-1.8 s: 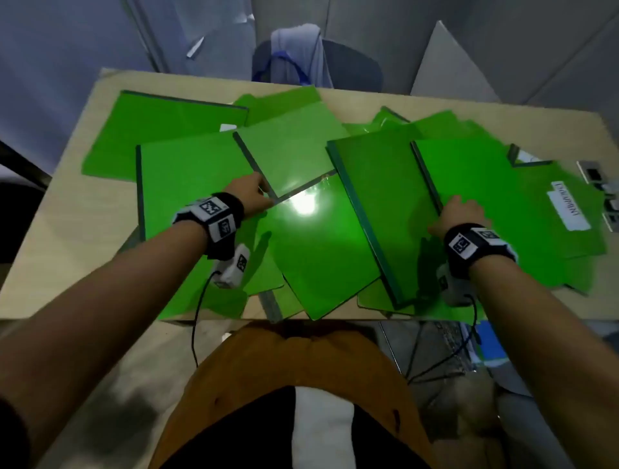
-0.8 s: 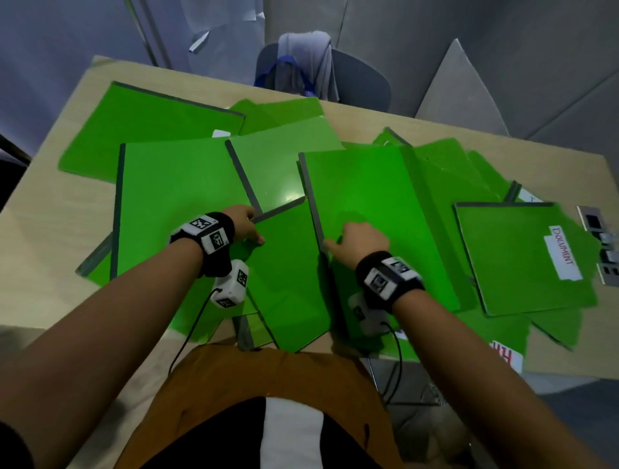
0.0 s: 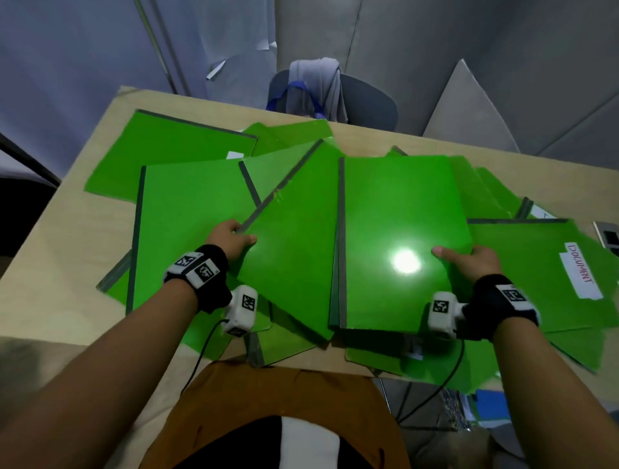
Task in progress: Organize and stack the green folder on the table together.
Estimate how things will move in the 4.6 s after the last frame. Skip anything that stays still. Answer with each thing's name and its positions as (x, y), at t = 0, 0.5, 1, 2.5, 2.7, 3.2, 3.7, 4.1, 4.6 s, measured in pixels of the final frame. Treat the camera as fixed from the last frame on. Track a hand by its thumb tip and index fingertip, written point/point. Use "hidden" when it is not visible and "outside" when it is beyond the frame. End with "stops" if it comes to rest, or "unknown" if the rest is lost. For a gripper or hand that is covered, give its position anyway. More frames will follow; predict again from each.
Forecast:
bright green folder with grey spine: (404, 242) (389, 240) (366, 243) (373, 238) (383, 233) (373, 240) (352, 243) (324, 241) (322, 221)
glossy green folder with taped spine: (298, 240) (304, 217) (281, 245) hidden hidden hidden hidden hidden hidden
pale green folder: (273, 169) (255, 170) (269, 151) (272, 207) (272, 207) hidden hidden hidden hidden
green folder labelled Admin: (192, 218) (192, 218) (192, 218) (215, 223) (237, 219) (260, 219) (252, 232) (253, 188) (244, 177)
left hand: (256, 236)/(244, 233) (290, 228)/(268, 235) (269, 229)/(264, 211) (188, 206)/(156, 184) (216, 192)/(197, 163) (254, 204)/(238, 177) (242, 226)/(231, 209) (283, 220)/(243, 226) (279, 223)/(237, 225)
right hand: (423, 245)/(471, 252) (417, 254)/(455, 260) (396, 253)/(432, 254) (407, 251)/(424, 267) (415, 251)/(428, 268) (402, 259)/(411, 279) (382, 248)/(401, 266) (358, 251)/(389, 257) (354, 231)/(385, 240)

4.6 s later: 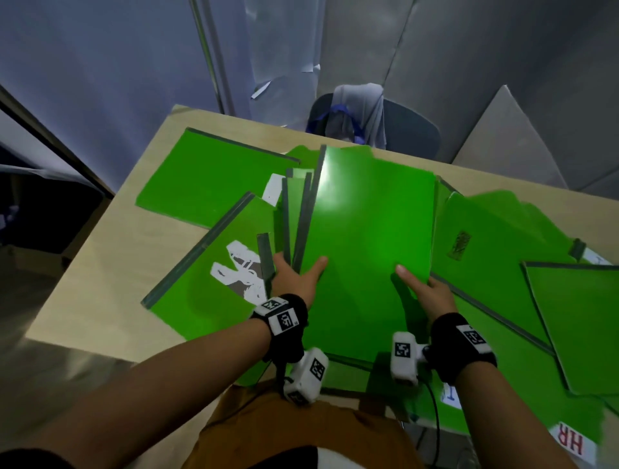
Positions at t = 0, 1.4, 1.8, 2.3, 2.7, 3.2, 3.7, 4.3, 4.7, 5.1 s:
bright green folder with grey spine: (366, 253) (374, 252) (372, 256) (373, 254) (370, 257) (362, 261) (351, 255) (327, 247) hidden hidden
green folder labelled DOCUMENT: (582, 324) outside (618, 326) (536, 276) (528, 267) (509, 268) (501, 251) (393, 283) (362, 264) (361, 263)
green folder with dark smudge mark: (484, 266) (484, 266) (484, 266) (484, 266) (484, 266) (457, 267) (474, 218) (340, 245) (324, 219) (315, 215)
plain olive green folder: hidden hidden hidden hidden hidden hidden hidden (533, 313) (533, 313) (482, 306)
left hand: (324, 255)/(280, 251) (345, 224)/(327, 235) (346, 227)/(327, 237) (346, 229)/(321, 238) (343, 231)/(320, 241) (334, 235)/(312, 247) (321, 233)/(302, 254) (307, 223)/(296, 249) (332, 250)/(289, 256) (329, 247)/(290, 256)
right hand: (399, 267)/(427, 276) (518, 258)/(538, 266) (525, 274)/(555, 268) (494, 300)/(511, 261) (502, 296)/(494, 267) (468, 303)/(473, 281) (473, 262)/(473, 251) (417, 277)/(460, 253) (417, 266)/(439, 256) (488, 286)/(532, 272)

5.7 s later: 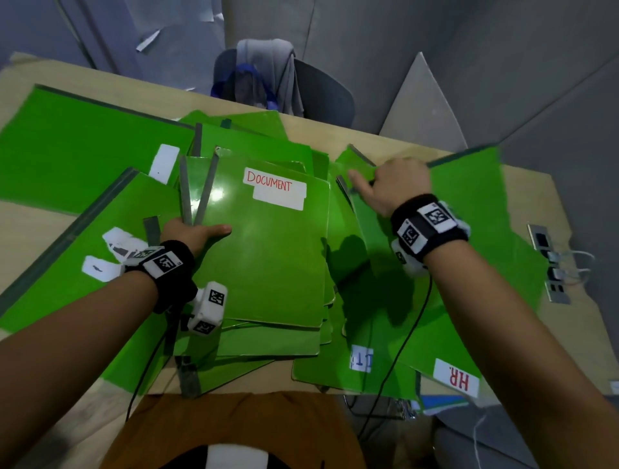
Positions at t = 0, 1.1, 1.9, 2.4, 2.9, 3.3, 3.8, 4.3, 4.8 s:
green folder labelled DOCUMENT: (263, 237) (263, 240) (263, 240) (235, 249) (228, 257) hidden hidden hidden hidden
plain olive green folder: (455, 213) (424, 228) (414, 216) (319, 220) (315, 240) (271, 248) (269, 249) (265, 251) (227, 238)
green folder with black handwriting: (390, 197) (390, 197) (345, 184) (241, 200) (235, 207) hidden hidden hidden hidden
green folder labelled I.T: (522, 276) (522, 276) (522, 276) (522, 276) (522, 276) (522, 276) (487, 273) (456, 271) (352, 216)
left hand: (231, 221)/(196, 228) (229, 221)/(194, 229) (230, 223)/(197, 230) (230, 223)/(195, 230) (213, 203)/(198, 222) (239, 207)/(222, 224) (232, 229)/(196, 240) (237, 216)/(199, 225) (193, 197)/(153, 214)
right hand: (351, 170)/(390, 195) (373, 231)/(389, 213) (380, 237)/(386, 226) (283, 243)/(296, 237) (344, 241)/(379, 225) (316, 255)/(341, 247) unknown

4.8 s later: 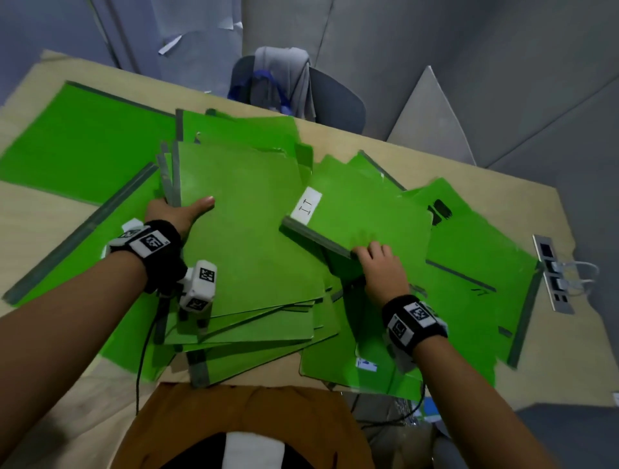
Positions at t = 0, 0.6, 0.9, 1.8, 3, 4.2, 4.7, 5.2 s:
plain olive green folder: (247, 230) (243, 234) (223, 233) (207, 204) (242, 224) (216, 200) (209, 188) hidden
green folder labelled I.T: (363, 218) (359, 214) (336, 217) (305, 241) (402, 196) (318, 249) (301, 225) (273, 235)
left hand: (212, 192)/(172, 207) (211, 201)/(170, 219) (212, 200)/(170, 218) (211, 201)/(168, 220) (212, 184)/(190, 199) (210, 195)/(178, 218) (215, 203)/(182, 220) (224, 195)/(186, 223)
right hand: (367, 273)/(357, 256) (401, 251)/(417, 263) (417, 238)/(423, 236) (385, 244)/(402, 247) (340, 127)/(315, 104) (379, 241)/(431, 238) (330, 236)/(384, 250) (328, 224)/(347, 203)

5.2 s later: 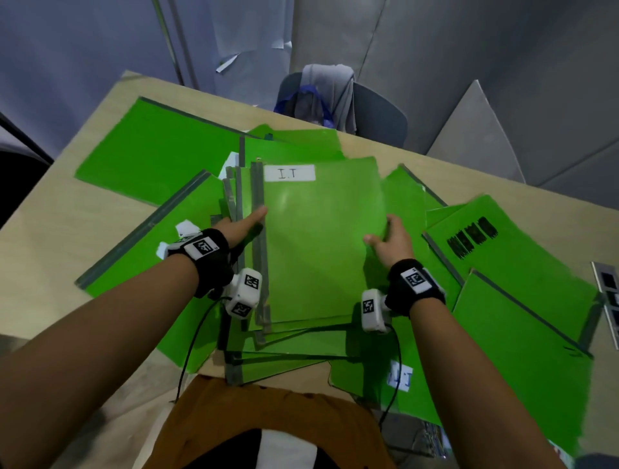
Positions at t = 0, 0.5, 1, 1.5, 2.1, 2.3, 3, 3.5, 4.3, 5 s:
green folder labelled I.T: (319, 242) (322, 256) (359, 257) (355, 270) (353, 276) (351, 277) (337, 325) hidden hidden hidden
plain light green folder: hidden hidden (261, 258) (259, 268) (217, 276) (210, 274) (354, 208) (344, 268) (344, 275) (340, 256)
green folder with torn white label: (155, 251) (155, 251) (155, 251) (155, 251) (144, 316) (137, 315) (246, 277) hidden hidden hidden
green folder with red HR label: (522, 358) (522, 358) (522, 358) (522, 358) (522, 358) (522, 358) (522, 358) (522, 358) (522, 358) (537, 370)
left hand: (269, 202)/(231, 226) (288, 211)/(254, 224) (263, 221)/(217, 225) (247, 246)/(234, 243) (210, 219)/(173, 205) (200, 215)/(169, 197) (346, 124)/(352, 79) (294, 212)/(284, 193) (324, 228)/(292, 235) (326, 219)/(288, 206)
right hand: (366, 236)/(386, 216) (355, 235)/(385, 247) (396, 238)/(417, 262) (391, 243)/(406, 269) (388, 253)/(417, 277) (381, 254)/(411, 280) (401, 257)/(404, 277) (432, 250)/(409, 271) (393, 256)/(414, 279) (430, 309)/(499, 311)

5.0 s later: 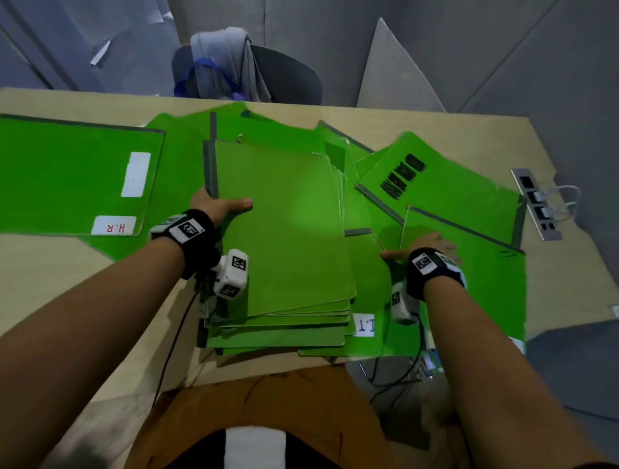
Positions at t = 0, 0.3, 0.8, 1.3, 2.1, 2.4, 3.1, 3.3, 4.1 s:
plain light green folder: (279, 230) (277, 231) (275, 233) (279, 235) (279, 234) (279, 234) (279, 232) (278, 232) (252, 238)
green folder with red HR label: (469, 280) (467, 279) (429, 228) (413, 194) (408, 199) (414, 197) (423, 181) (422, 180) (344, 204)
green folder with blacked-out lettering: (440, 191) (440, 191) (440, 191) (440, 191) (440, 191) (440, 191) (478, 204) (475, 202) (421, 195)
left hand: (250, 197)/(210, 194) (249, 198)/(207, 198) (250, 200)/(208, 199) (251, 204)/(208, 206) stops
right hand: (378, 255)/(439, 237) (390, 275)/(410, 267) (374, 218)/(391, 184) (422, 131)/(418, 116) (339, 170)/(379, 175) (355, 190)/(364, 192) (383, 214)/(398, 204) (388, 210)/(394, 204) (305, 203)/(306, 187)

